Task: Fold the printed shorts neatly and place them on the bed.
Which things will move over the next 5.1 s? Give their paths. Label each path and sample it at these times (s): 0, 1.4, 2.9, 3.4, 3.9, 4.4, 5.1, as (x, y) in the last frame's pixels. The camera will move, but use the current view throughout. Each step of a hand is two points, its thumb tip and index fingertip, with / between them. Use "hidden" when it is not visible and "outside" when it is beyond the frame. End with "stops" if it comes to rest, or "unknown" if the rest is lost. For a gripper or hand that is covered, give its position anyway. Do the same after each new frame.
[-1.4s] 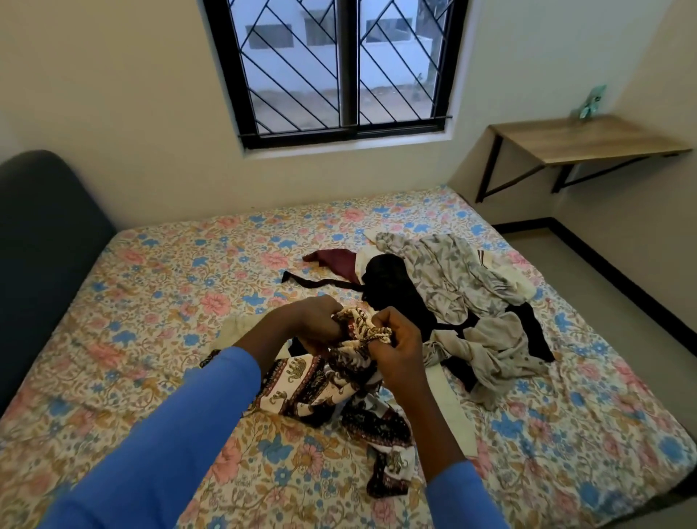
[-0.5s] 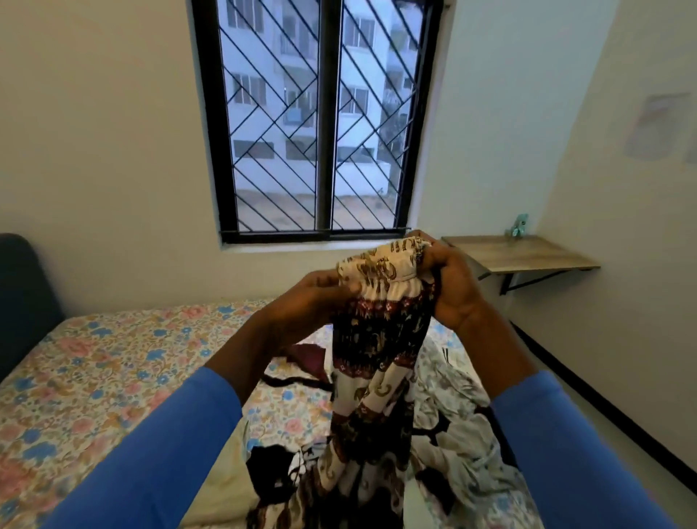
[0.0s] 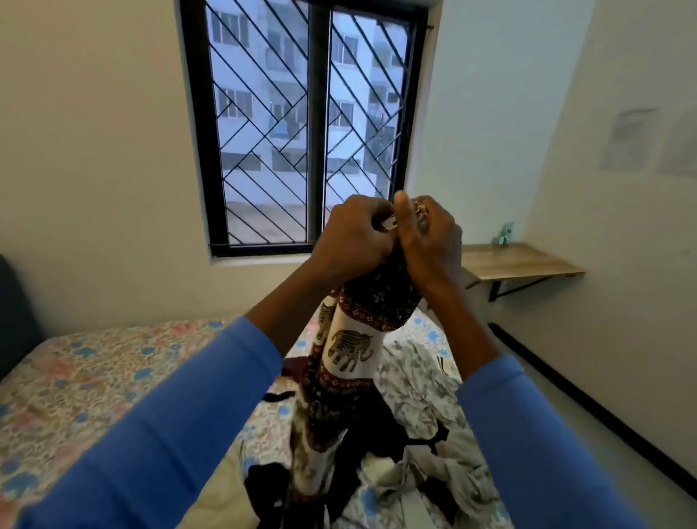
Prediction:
elephant-print shorts: (346, 360) outside outside outside outside outside outside
left hand: (407, 230)/(401, 234) (341, 442)/(349, 452) (400, 499)/(388, 504) (405, 514)/(394, 511) outside outside outside
right hand: (405, 195)/(402, 218) (546, 430)/(528, 482) (540, 518)/outside (506, 515)/(525, 524) outside outside outside

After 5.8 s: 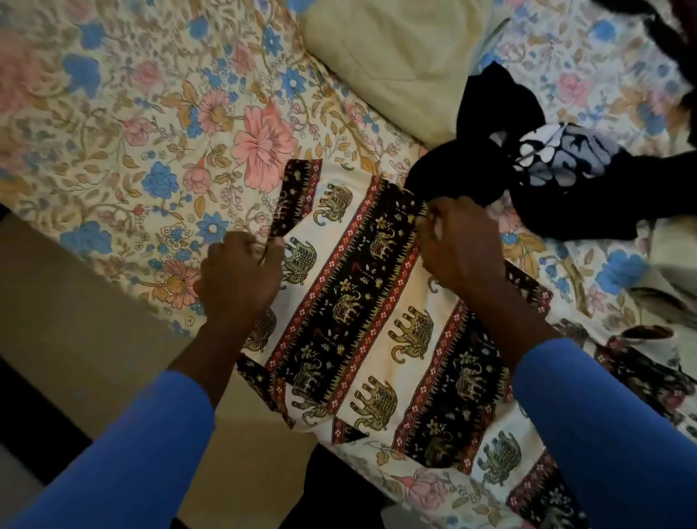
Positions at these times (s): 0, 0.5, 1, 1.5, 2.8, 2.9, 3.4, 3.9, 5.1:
elephant-print shorts: (436, 365) (414, 354) (412, 364) (452, 403) (419, 309) (411, 303) (405, 309) (435, 309) (404, 308)
left hand: (281, 235)/(256, 241) (266, 255)/(255, 262) (338, 261)/(337, 245) (252, 319)/(244, 310) (221, 217)/(208, 242) (214, 198)/(197, 222) (256, 243)/(233, 226) (469, 385)/(458, 354) (294, 258)/(241, 224)
right hand: (421, 217)/(429, 210) (310, 156)/(318, 151) (377, 111)/(374, 129) (423, 272)/(420, 261) (320, 120)/(323, 123) (316, 111)/(320, 109) (365, 139)/(369, 130) (543, 313)/(570, 312) (328, 130)/(352, 118)

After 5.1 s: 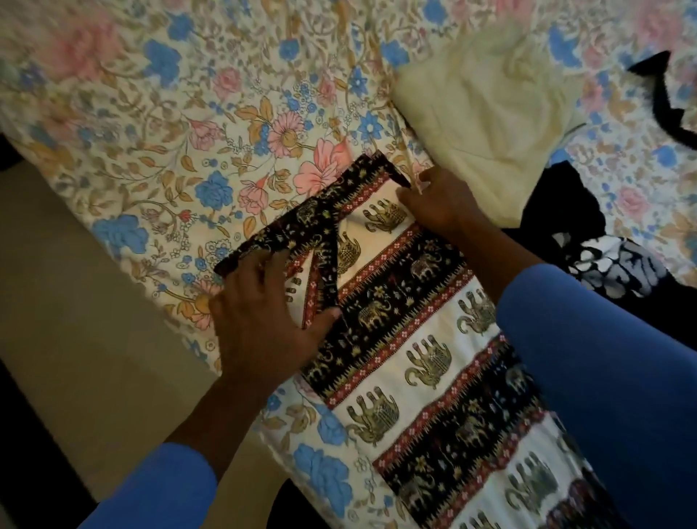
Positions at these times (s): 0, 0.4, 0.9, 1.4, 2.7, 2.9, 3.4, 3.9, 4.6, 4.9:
elephant-print shorts: (441, 387) (423, 363) (423, 360) (484, 442) (595, 518) outside outside outside outside (655, 373)
left hand: (341, 310)/(292, 259) (230, 248)/(209, 251) (258, 257)/(247, 250) (376, 385)/(385, 386) (452, 396)/(466, 365) (552, 501)/(587, 435) outside outside/(586, 508) (649, 498)/(675, 471) (553, 269)/(576, 239)
right hand: (399, 186)/(420, 178) (375, 170)/(384, 168) (372, 177)/(378, 148) (521, 268)/(529, 251) (451, 329)/(510, 312) (570, 395)/(565, 400) outside outside outside outside

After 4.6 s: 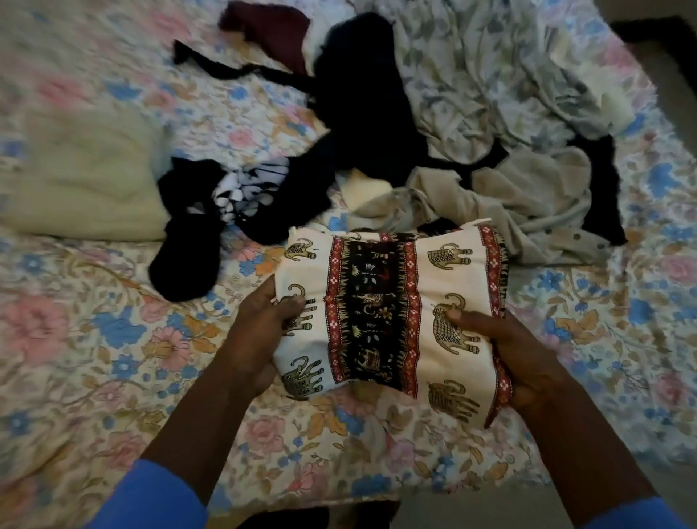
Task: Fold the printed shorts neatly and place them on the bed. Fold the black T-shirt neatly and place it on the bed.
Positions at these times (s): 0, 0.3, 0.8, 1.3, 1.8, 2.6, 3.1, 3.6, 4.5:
elephant-print shorts: (387, 316) (189, 258) (59, 152) (74, 171) stops
black T-shirt with white print: (240, 202) (240, 202) (240, 202) (240, 202) (230, 199) outside hidden hidden hidden
left hand: (294, 305)/(300, 275) (107, 260)/(116, 228) outside/(0, 140) (18, 169)/outside (154, 213)/(146, 184) unknown
right hand: (442, 320)/(425, 294) (252, 248)/(250, 229) (101, 145)/(147, 148) (141, 178)/(170, 165) (206, 223)/(221, 200) unknown

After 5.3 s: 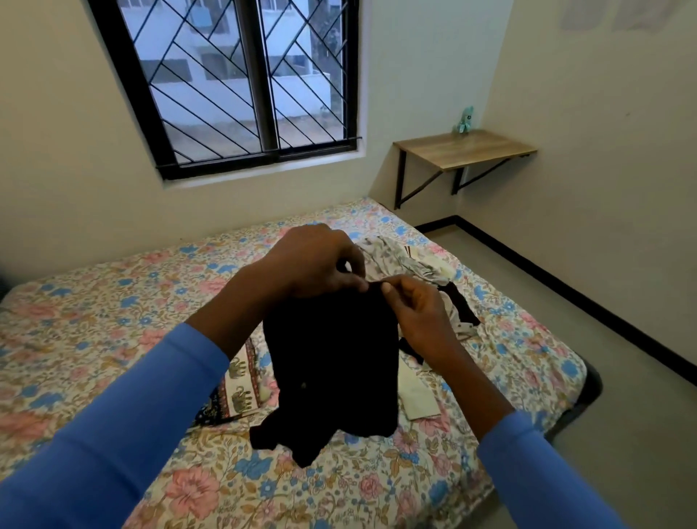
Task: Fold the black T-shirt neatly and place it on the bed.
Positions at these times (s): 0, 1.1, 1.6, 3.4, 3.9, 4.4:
black T-shirt with white print: (332, 365) (313, 369) (349, 347) hidden (350, 414) (368, 416)
left hand: (368, 283)/(361, 276) (240, 330)/(243, 323) (262, 289)/(268, 284) unknown
right hand: (384, 284)/(374, 289) (410, 336)/(420, 330) (447, 304)/(449, 300) unknown

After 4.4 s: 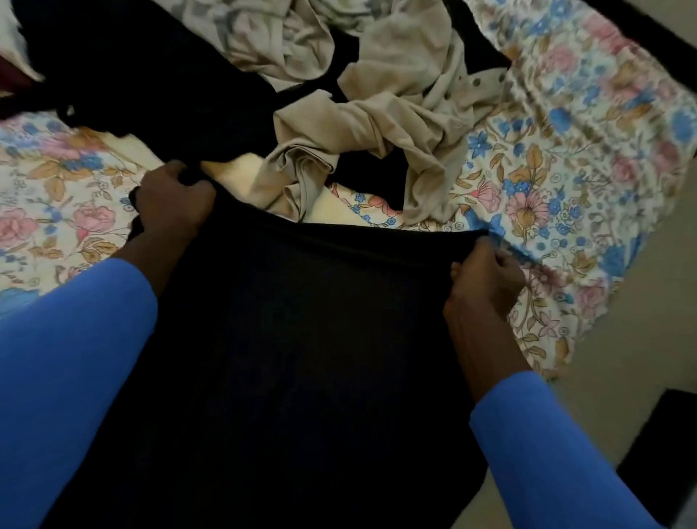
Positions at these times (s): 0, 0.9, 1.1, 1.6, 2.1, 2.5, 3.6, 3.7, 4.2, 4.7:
black T-shirt with white print: (305, 371) (271, 467) (251, 484) (209, 483) (178, 465) (163, 479) (177, 482) (190, 486) (206, 481) (217, 488)
left hand: (202, 183)/(199, 180) (159, 414)/(143, 379) (138, 414)/(90, 391) (84, 400)/(80, 402) (51, 384)/(17, 375) (61, 320)/(57, 320) outside (24, 366)/(14, 357) (76, 291)/(36, 282) (101, 362)/(42, 336)
right hand: (486, 242)/(474, 246) (510, 438)/(509, 427) (399, 391)/(422, 368) (101, 342)/(93, 307) (58, 265)/(46, 271) (39, 294)/(10, 308) (167, 363)/(152, 361) (172, 384)/(160, 385) (153, 393)/(157, 343) (175, 418)/(165, 378)

